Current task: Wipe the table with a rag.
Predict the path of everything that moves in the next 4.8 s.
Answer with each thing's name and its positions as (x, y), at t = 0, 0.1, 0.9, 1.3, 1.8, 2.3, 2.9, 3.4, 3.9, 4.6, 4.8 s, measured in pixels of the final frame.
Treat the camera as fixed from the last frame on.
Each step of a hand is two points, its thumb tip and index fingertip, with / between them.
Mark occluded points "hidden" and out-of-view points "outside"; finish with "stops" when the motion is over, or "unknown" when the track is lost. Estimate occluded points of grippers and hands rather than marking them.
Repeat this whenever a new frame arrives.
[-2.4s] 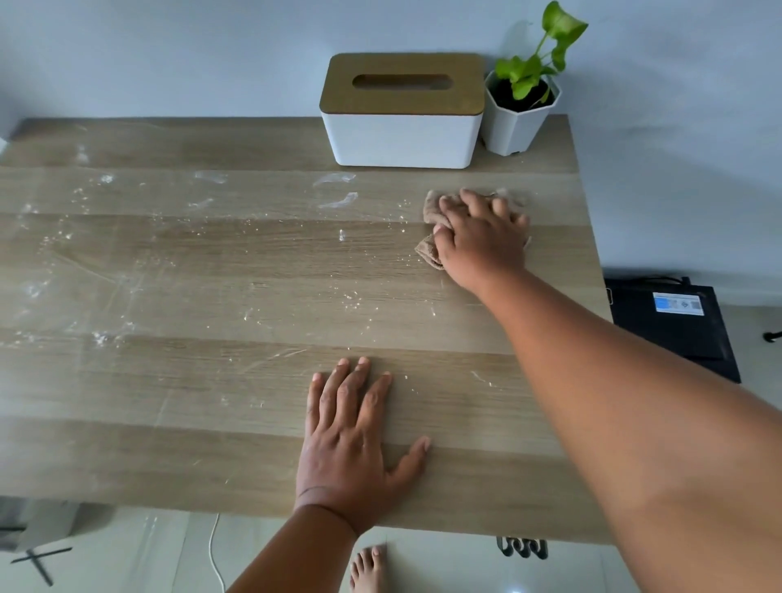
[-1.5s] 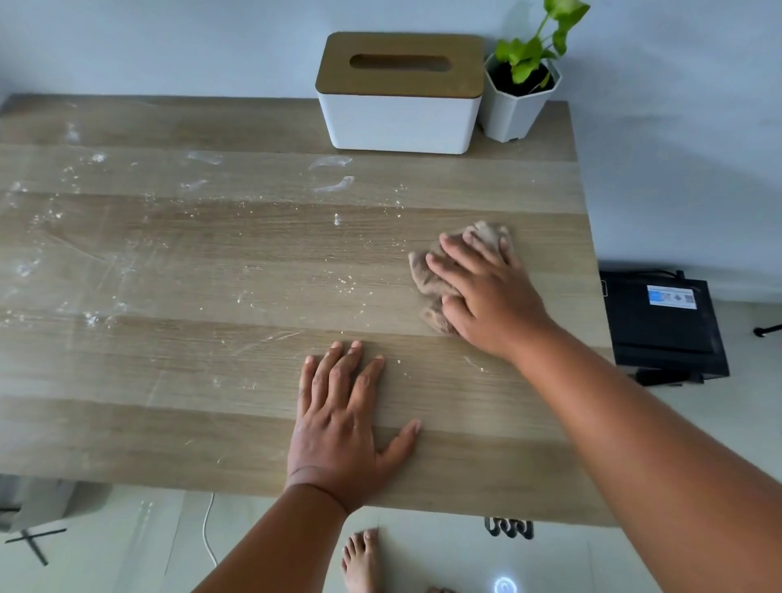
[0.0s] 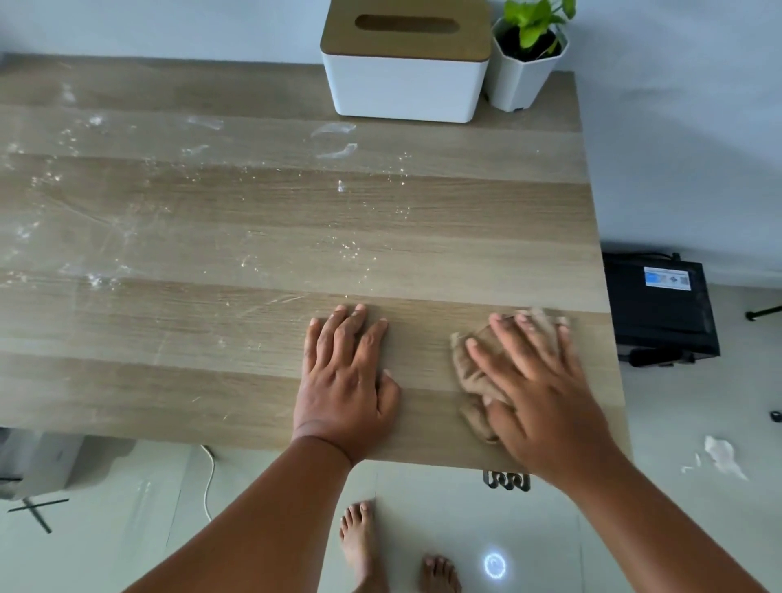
beige rag: (507, 367) (538, 347) (519, 251) (447, 269) (433, 180) (464, 173) (530, 221) (481, 237) (455, 236) (445, 353) (450, 354)
right hand: (494, 398)/(477, 343) (513, 367)/(508, 320) (492, 262)/(506, 227) (435, 297)/(418, 256) (400, 186)/(408, 159) (433, 176)/(445, 147) (511, 232)/(507, 196) (466, 255)/(451, 220) (426, 252)/(428, 214) (461, 381)/(468, 328) (504, 384)/(516, 337)

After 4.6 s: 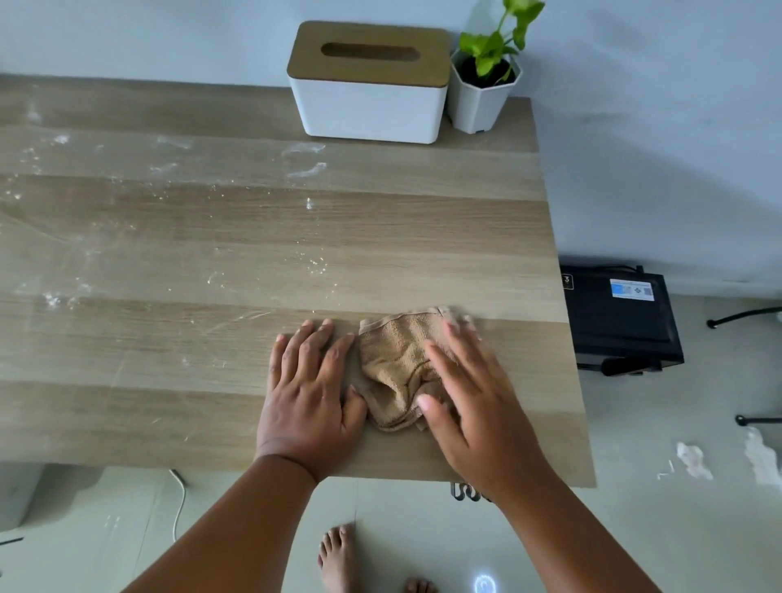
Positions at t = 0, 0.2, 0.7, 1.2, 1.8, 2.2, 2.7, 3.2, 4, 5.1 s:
beige rag: (412, 366) (417, 367) (417, 367) (417, 368) (257, 340) (325, 369) (292, 279) (265, 289) (250, 307) (321, 218)
left hand: (349, 393)/(345, 340) (348, 391)/(344, 339) (363, 385)/(341, 325) (453, 394)/(434, 337) (306, 351)/(261, 299) (343, 400)/(348, 349) (329, 292)/(313, 245) (285, 308)/(286, 259) (263, 334)/(270, 281) (341, 237)/(346, 198)
right hand: (426, 393)/(433, 340) (469, 395)/(480, 348) (468, 399)/(477, 345) (490, 414)/(487, 342) (430, 361)/(441, 319) (413, 319)/(428, 282) (416, 312)/(431, 273) stops

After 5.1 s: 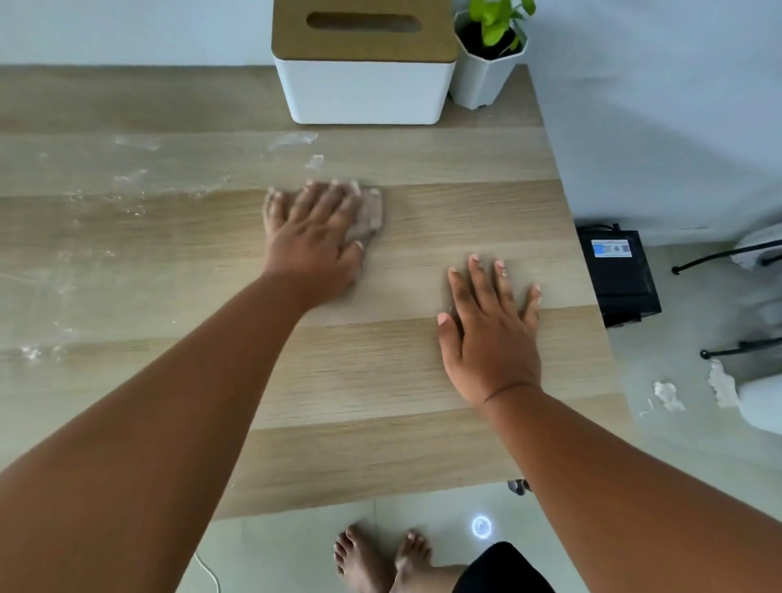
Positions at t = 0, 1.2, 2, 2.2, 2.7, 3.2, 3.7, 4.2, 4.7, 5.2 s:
beige rag: (328, 220) (306, 167) (353, 225) (276, 203) (375, 235) (253, 253) (348, 324) (300, 239) (317, 166) (336, 247)
left hand: (357, 241)/(352, 195) (326, 184)/(326, 147) (360, 252)/(371, 212) (293, 224)/(295, 178) (391, 266)/(397, 222) (280, 274)/(268, 225) (365, 362)/(370, 303) (326, 263)/(313, 215) (343, 183)/(331, 143) (366, 272)/(354, 225)

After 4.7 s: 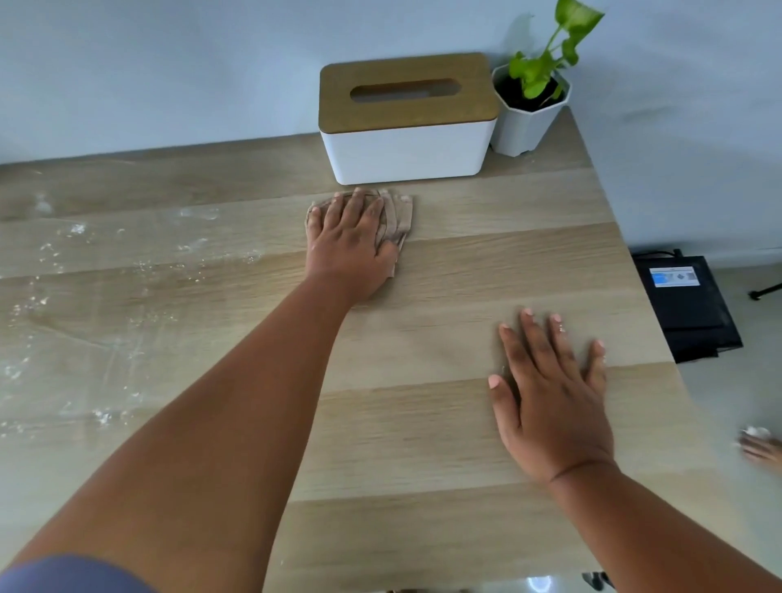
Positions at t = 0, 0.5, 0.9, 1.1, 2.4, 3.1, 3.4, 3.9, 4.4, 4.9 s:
beige rag: (362, 225) (382, 307) (349, 487) (345, 418) (507, 437) (233, 518) (175, 458) (229, 458) (252, 358) (185, 302)
left hand: (387, 241)/(374, 201) (413, 332)/(399, 282) (377, 529)/(368, 458) (377, 454)/(362, 390) (532, 497)/(528, 435) (274, 539)/(244, 474) (223, 452)/(182, 403) (250, 491)/(256, 445) (283, 378)/(279, 334) (220, 306)/(208, 272)
right hand: (500, 376)/(509, 327) (501, 374)/(509, 324) (491, 379)/(507, 324) (476, 387)/(507, 323) (566, 473)/(578, 403) (380, 441)/(392, 389) (346, 400)/(371, 344) stops

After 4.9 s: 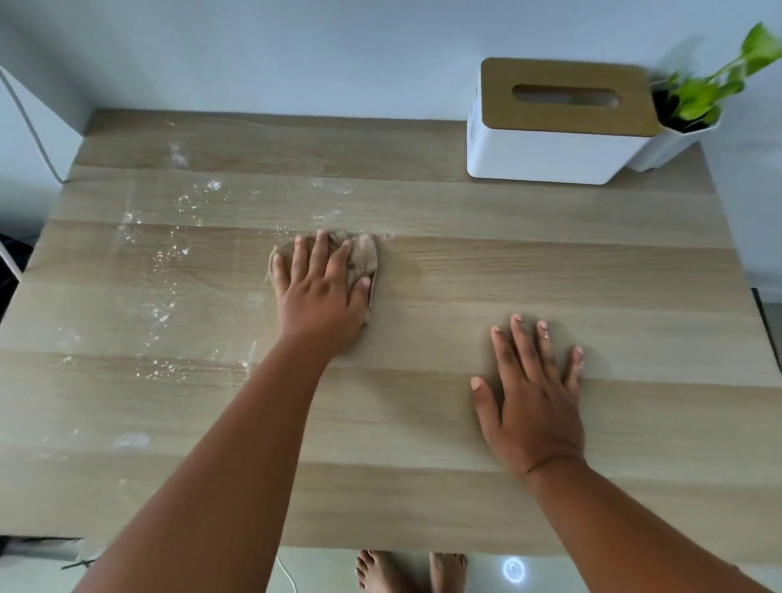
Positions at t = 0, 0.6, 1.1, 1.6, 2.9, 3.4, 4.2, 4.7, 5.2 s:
beige rag: (326, 270) (321, 250) (343, 276) (397, 256) (386, 176) (408, 281) (378, 437) (283, 494) (154, 478)
left hand: (363, 279)/(344, 245) (347, 262)/(335, 225) (357, 298)/(362, 258) (412, 284)/(417, 247) (408, 186)/(404, 155) (430, 306)/(431, 261) (407, 468)/(398, 412) (315, 516)/(303, 455) (194, 486)/(174, 428)
right hand: (481, 379)/(500, 330) (480, 379)/(500, 331) (481, 379)/(500, 330) (481, 380)/(501, 332) (481, 383)/(501, 333) (481, 380)/(500, 332) (480, 397)/(478, 353) (395, 427)/(389, 395) (334, 398)/(347, 353)

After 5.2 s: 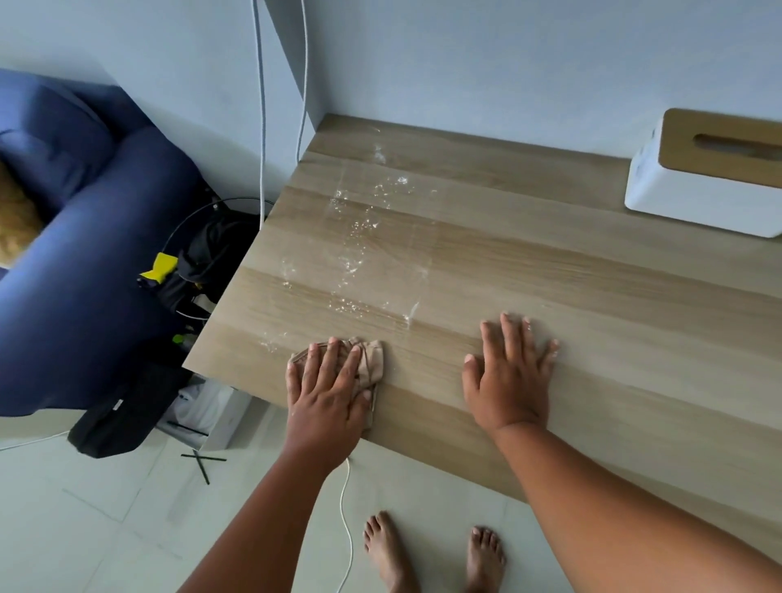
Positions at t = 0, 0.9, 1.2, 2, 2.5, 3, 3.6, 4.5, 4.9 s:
beige rag: (338, 377) (365, 340) (412, 336) (384, 371) (386, 310) (276, 339) (240, 341) (277, 265) (265, 308)
left hand: (365, 390)/(354, 347) (386, 350)/(382, 324) (434, 356)/(435, 332) (395, 397)/(399, 370) (410, 329)/(401, 304) (297, 353)/(290, 329) (263, 357)/(256, 335) (299, 275)/(286, 252) (280, 324)/(283, 297)

